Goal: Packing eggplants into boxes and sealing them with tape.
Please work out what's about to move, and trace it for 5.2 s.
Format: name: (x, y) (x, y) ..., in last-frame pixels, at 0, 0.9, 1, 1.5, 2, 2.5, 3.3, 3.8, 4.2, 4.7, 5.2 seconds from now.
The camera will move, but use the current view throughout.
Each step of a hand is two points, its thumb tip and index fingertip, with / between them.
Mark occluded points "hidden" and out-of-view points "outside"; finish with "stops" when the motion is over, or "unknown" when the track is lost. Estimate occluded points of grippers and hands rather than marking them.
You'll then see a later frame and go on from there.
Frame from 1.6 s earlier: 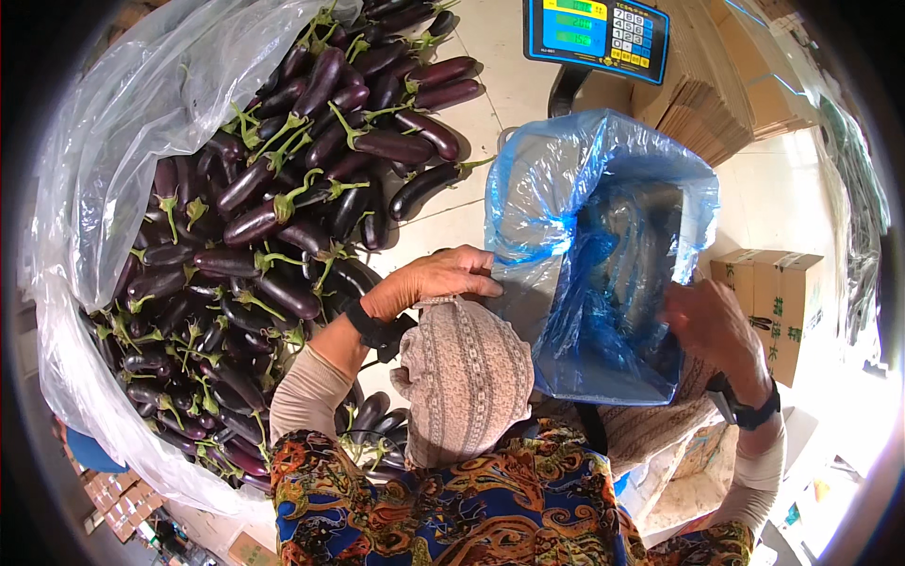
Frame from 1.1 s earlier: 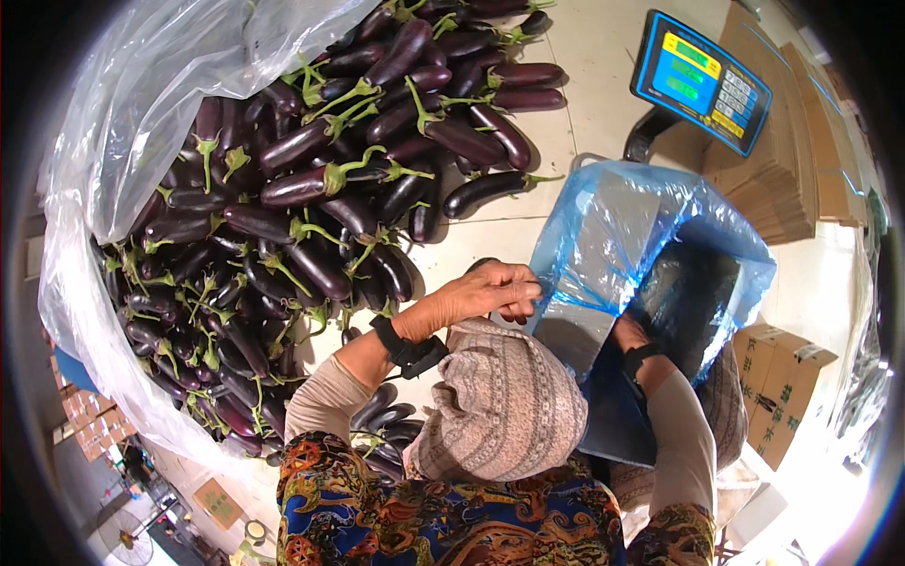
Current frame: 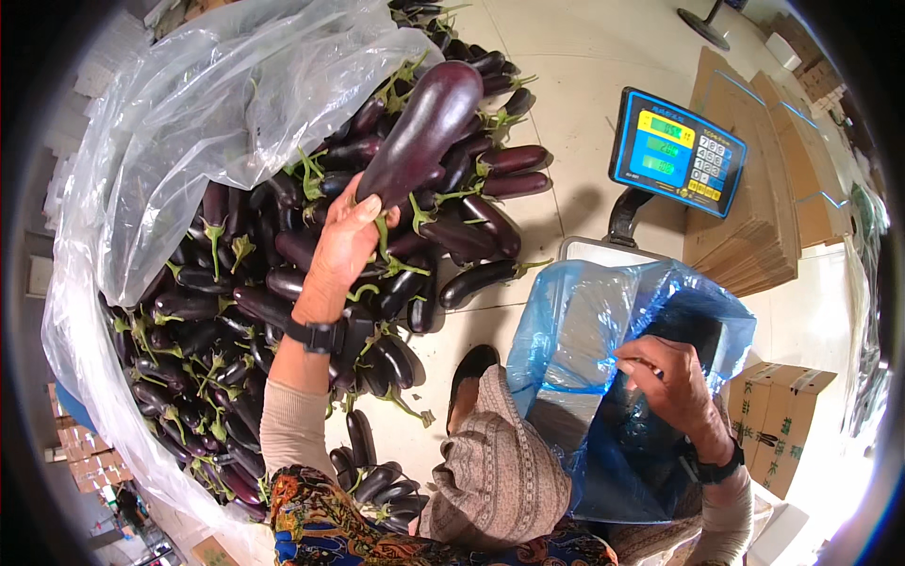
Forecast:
large purple eggplant: (421, 132) (637, 381) (628, 390) hidden hidden hidden hidden hidden hidden hidden hidden
dark purple eggplant: hidden (337, 185) (337, 185) (387, 155) (684, 316) (634, 327) hidden hidden hidden hidden hidden
plump purple eggplant with long stem: (298, 249) (298, 249) (298, 249) (298, 249) (298, 249) (309, 254) (705, 368) (683, 347) (649, 316) (612, 327) (608, 324)
left hand: (371, 194)/(387, 171) (380, 191)/(376, 169) (393, 191)/(387, 170) (394, 175)/(359, 166) (608, 381)/(630, 321) (342, 258)/(335, 234) (630, 433)/(705, 417) (696, 396)/(678, 298) (650, 321)/(646, 272) (610, 328)/(615, 290) (611, 324)/(608, 291)
right hand: (628, 370)/(625, 359) (644, 357)/(628, 353) (614, 354)/(618, 339) (598, 358)/(604, 349) (695, 323)/(673, 311) (620, 320)/(624, 328) (728, 328)/(690, 309) (688, 346)/(700, 293) (635, 370)/(635, 368) (620, 364)/(623, 352) (614, 360)/(616, 364)

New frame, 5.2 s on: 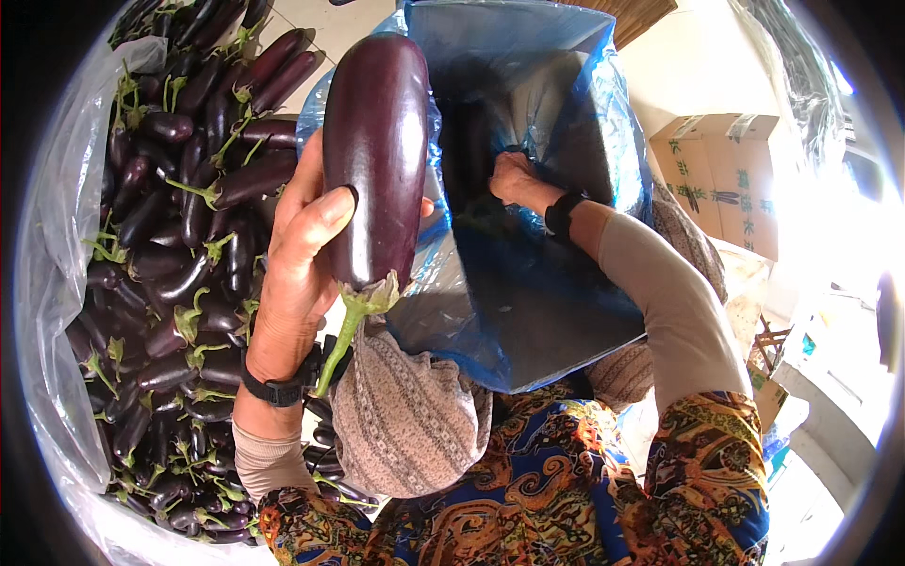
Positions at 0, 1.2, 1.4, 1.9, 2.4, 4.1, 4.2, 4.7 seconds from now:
cardboard box with blue plastic liner: (488, 191) (489, 181) (490, 178) (464, 183) (528, 201) (495, 224) stops
plump purple eggplant with long stem: (376, 167) (524, 133) (507, 128) (500, 117) (513, 145) stops
long purple eggplant: hidden hidden hidden hidden hidden (231, 361) (233, 369) (254, 357)
left hand: (342, 174)/(377, 120) (527, 125)/(523, 145) (527, 151)/(463, 117) (532, 172)/(497, 143) (208, 333)/(181, 298) (239, 353)/(207, 369) (245, 355)/(220, 364) (199, 367)/(210, 313)
right hand: (501, 178)/(505, 181) (575, 156)/(583, 146) (583, 134)/(599, 81) (575, 141)/(583, 73) (607, 152)/(603, 91) (488, 238)/(499, 174) (497, 238)/(500, 172) (499, 207)/(491, 178)

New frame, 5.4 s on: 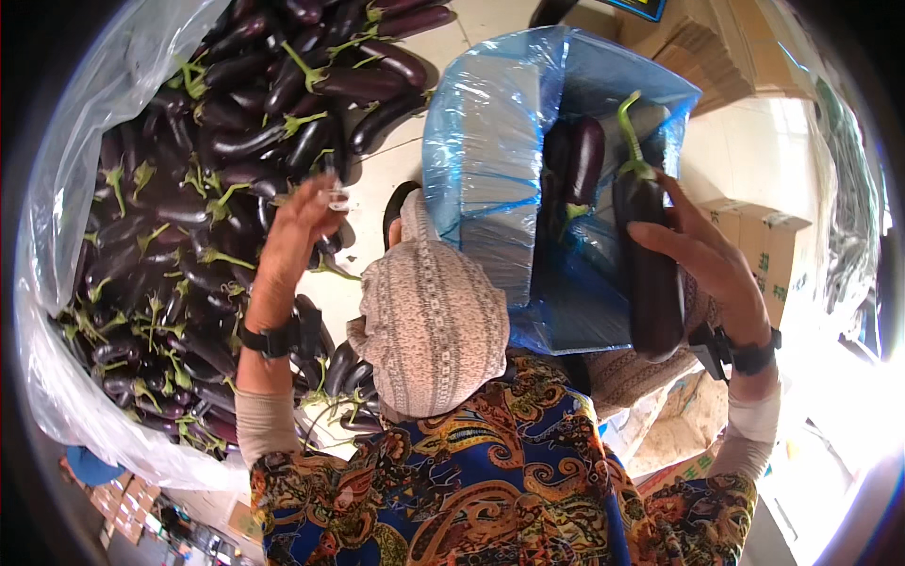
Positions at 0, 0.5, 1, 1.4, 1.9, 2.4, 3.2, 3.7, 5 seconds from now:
long purple eggplant: (649, 266) (579, 211) (568, 218) (582, 216) (582, 216) (570, 219) (569, 214) (569, 214) hidden
glossy purple eggplant with long stem: (361, 83) (361, 83) (346, 88) (371, 71) (675, 232) (631, 227) (593, 233) (601, 246) (601, 246)
dark eggplant with thin stem: (307, 146) (307, 146) (307, 146) hidden hidden hidden hidden (327, 124) (554, 180)
left hand: (327, 191)/(336, 180) (365, 207)/(369, 198) (338, 76)/(330, 94) (324, 79)/(361, 41) (593, 145)/(609, 108) (555, 186)/(577, 181) (352, 81)/(358, 65) (349, 103)/(349, 97) (398, 70)/(409, 50)
right hand: (641, 232)/(643, 186) (568, 217)/(598, 174) (576, 217)/(588, 186) (624, 130)/(608, 103) (660, 181)/(657, 133) (602, 174)/(625, 157) (586, 222)/(599, 180) (591, 207)/(594, 180) (527, 185)/(560, 135)

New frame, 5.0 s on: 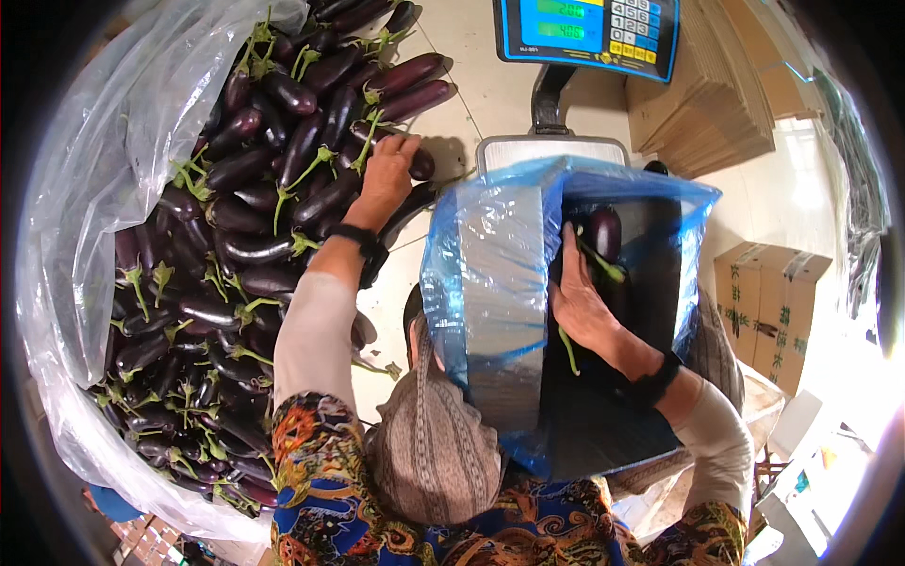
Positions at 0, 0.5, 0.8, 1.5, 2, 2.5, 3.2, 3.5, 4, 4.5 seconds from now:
reddish-purple eggplant: (403, 153) (351, 95) (205, 106) (440, 222) (444, 223) (355, 205) (400, 136) stops
glossy blackish-purple eggplant: (290, 93) (290, 93) (290, 93) (290, 93) (290, 93) (290, 93) (291, 88) (289, 83) (324, 166) (654, 287)
left hand: (407, 160)/(415, 139) (370, 112)/(340, 76) (161, 141)/(176, 100) (417, 227)/(455, 102) (464, 253)/(470, 183) (360, 201)/(354, 184) (331, 91)/(298, 84) (325, 91)/(282, 94) (281, 240)/(313, 170) (412, 219)/(428, 160)
right hand: (542, 286)/(572, 229) (554, 298)/(577, 233) (587, 295)/(585, 261) (510, 328)/(496, 260) (488, 314)/(509, 242) (551, 301)/(548, 279) (543, 279)/(536, 264) (564, 292)/(557, 273) (598, 233)/(587, 189) (657, 333)/(660, 301)

